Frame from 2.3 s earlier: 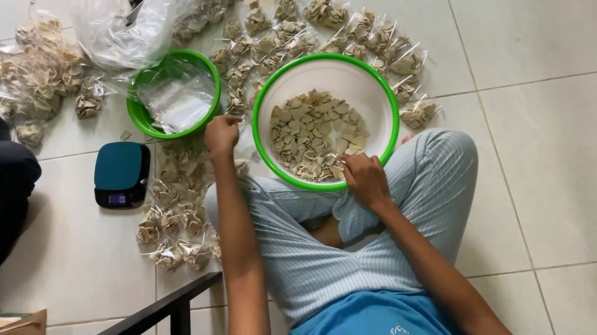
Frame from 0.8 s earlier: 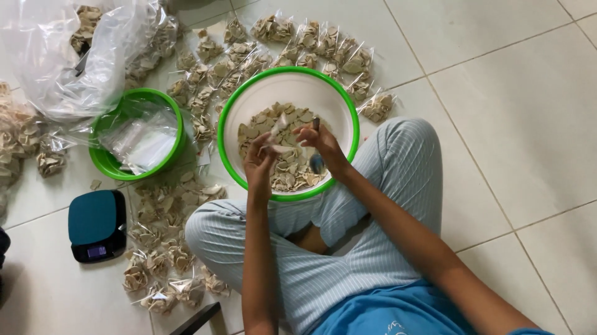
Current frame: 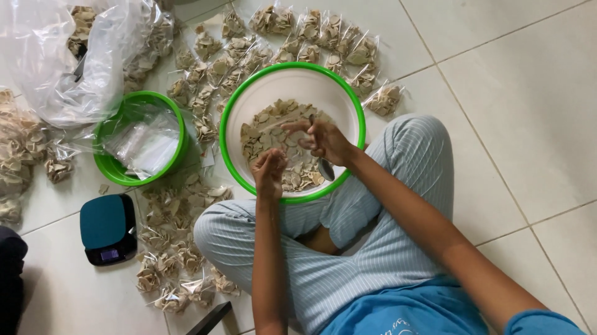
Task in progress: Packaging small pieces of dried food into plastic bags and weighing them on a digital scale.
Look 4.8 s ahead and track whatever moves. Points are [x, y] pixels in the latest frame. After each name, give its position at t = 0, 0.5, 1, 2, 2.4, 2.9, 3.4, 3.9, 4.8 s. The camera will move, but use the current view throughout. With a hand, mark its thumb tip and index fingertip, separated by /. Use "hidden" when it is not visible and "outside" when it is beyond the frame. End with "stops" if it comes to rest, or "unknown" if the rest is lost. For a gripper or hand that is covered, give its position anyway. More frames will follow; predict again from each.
metal spoon: [321, 154] [316, 155] [321, 161] hidden hidden hidden [322, 141] [316, 152] [311, 160]
small clear plastic bag: [285, 138] [291, 154] [294, 165] [284, 168] [279, 166] [279, 168] [271, 167] stops
left hand: [275, 151]/[275, 150] [285, 153]/[290, 157] [280, 151]/[292, 148] [257, 158]/[270, 158] [252, 155]/[265, 166] [248, 160]/[266, 158] [250, 157]/[257, 169] stops
right hand: [302, 124]/[299, 125] [293, 156]/[286, 139] [293, 155]/[300, 157] [295, 177]/[271, 170] [288, 160]/[275, 153] [298, 186]/[291, 189] [306, 126]/[316, 149] [321, 146]/[319, 144] [320, 151]/[321, 156]

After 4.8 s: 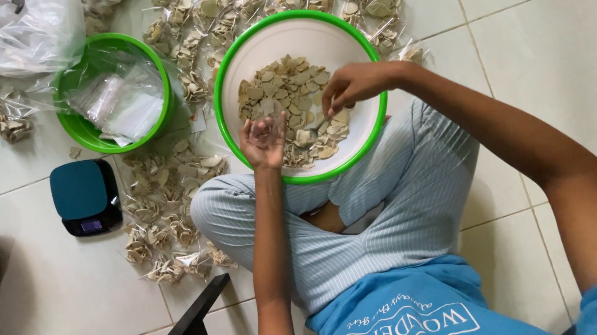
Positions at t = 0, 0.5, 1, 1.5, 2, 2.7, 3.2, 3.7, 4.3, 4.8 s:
metal spoon: [319, 125] [277, 91] [337, 107] [341, 143] [300, 94] [326, 102] [338, 135] [319, 107] [324, 83] [342, 132]
right hand: [331, 115]/[331, 121] [298, 83]/[295, 87] [361, 97]/[348, 100] [348, 126]/[346, 138] [319, 73]/[311, 84] [351, 98]/[336, 94] [347, 131]/[336, 135] [331, 93]/[327, 104] [338, 68]/[335, 71] [353, 121]/[345, 128]

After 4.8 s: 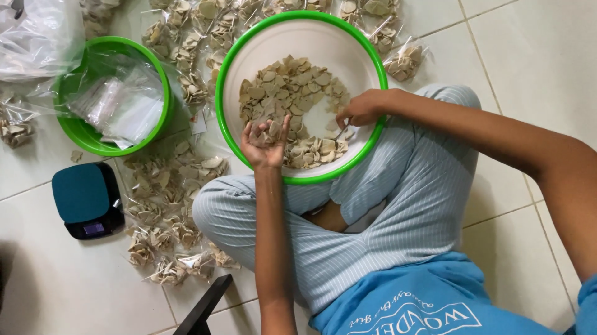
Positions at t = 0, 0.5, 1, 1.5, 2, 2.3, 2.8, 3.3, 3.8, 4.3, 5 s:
metal spoon: [339, 133] [329, 131] [274, 97] [319, 115] [317, 145] [325, 133] [289, 63] [304, 60] [298, 107] [298, 131] [305, 92]
small clear plastic bag: [268, 128] [267, 128] [270, 127] [263, 117] [259, 105] [258, 106] [266, 101] [246, 94] [237, 96] [232, 97] [237, 95]
left hand: [250, 123]/[257, 131] [250, 122]/[258, 131] [253, 120]/[262, 122] [258, 124]/[251, 107] [252, 114]/[247, 104] [251, 117]/[244, 107] [257, 122]/[252, 99] [243, 117]/[243, 102] [229, 109]/[229, 105] [229, 111]/[228, 118] [237, 114]/[227, 99]
right hand: [348, 122]/[341, 129] [344, 111]/[334, 123] [301, 83]/[286, 83] [334, 110]/[333, 107] [325, 135]/[320, 141] [331, 123]/[326, 132] [302, 46]/[301, 57] [325, 53]/[323, 61] [313, 109]/[311, 105] [303, 134]/[292, 129] [325, 75]/[319, 86]

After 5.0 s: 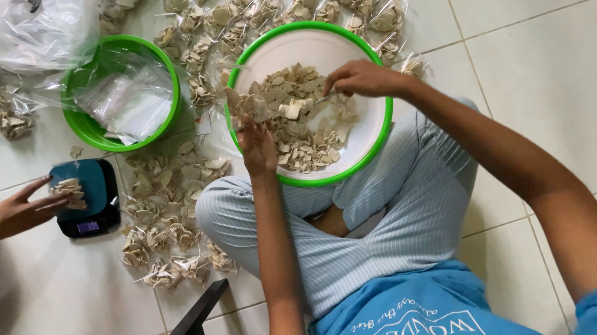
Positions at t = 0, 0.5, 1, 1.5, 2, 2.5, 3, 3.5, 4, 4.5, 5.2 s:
metal spoon: [313, 102] [295, 58] [312, 64] [310, 49] [274, 57] [291, 29] [327, 106] [310, 124] [321, 113] [315, 123] [279, 68]
small clear plastic bag: [248, 102] [266, 99] [267, 103] [269, 102] [269, 100] [264, 104] [255, 100] [256, 104] [251, 103] [253, 104] [264, 100]
left hand: [247, 120]/[237, 106] [264, 117]/[251, 98] [267, 113]/[259, 100] [268, 111]/[262, 99] [263, 118]/[264, 101] [274, 113]/[256, 101] [255, 108]/[252, 108] [247, 108]/[254, 111] [271, 107]/[255, 108] [275, 108]/[254, 105] [287, 114]/[264, 101]
right hand: [334, 87]/[327, 98] [299, 37]/[301, 49] [326, 43]/[320, 61] [314, 28]/[311, 39] [302, 35]/[289, 47] [341, 28]/[322, 25] [342, 106]/[335, 104] [328, 119]/[320, 119] [336, 108]/[328, 110] [334, 114]/[324, 117] [299, 50]/[288, 59]

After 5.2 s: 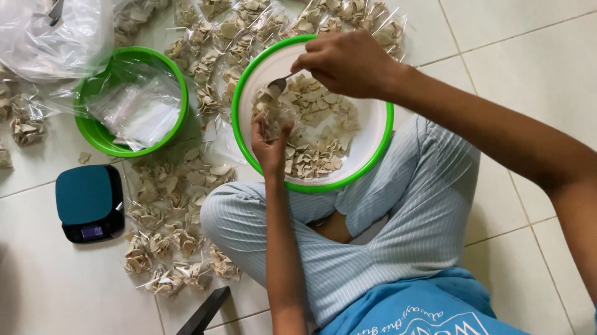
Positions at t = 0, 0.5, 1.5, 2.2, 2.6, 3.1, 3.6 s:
metal spoon: [285, 79] [309, 102] [307, 153] stops
small clear plastic bag: [271, 110] [218, 131] [80, 180] [91, 189] [72, 181] stops
left hand: [291, 123]/[270, 111] [241, 131]/[206, 127] [86, 175]/[64, 193] [86, 188]/[76, 198] [85, 165]/[52, 176] [88, 166]/[53, 188] [87, 168]/[52, 200]
right hand: [305, 63]/[294, 71] [340, 111]/[326, 105] [326, 154]/[319, 155] stops

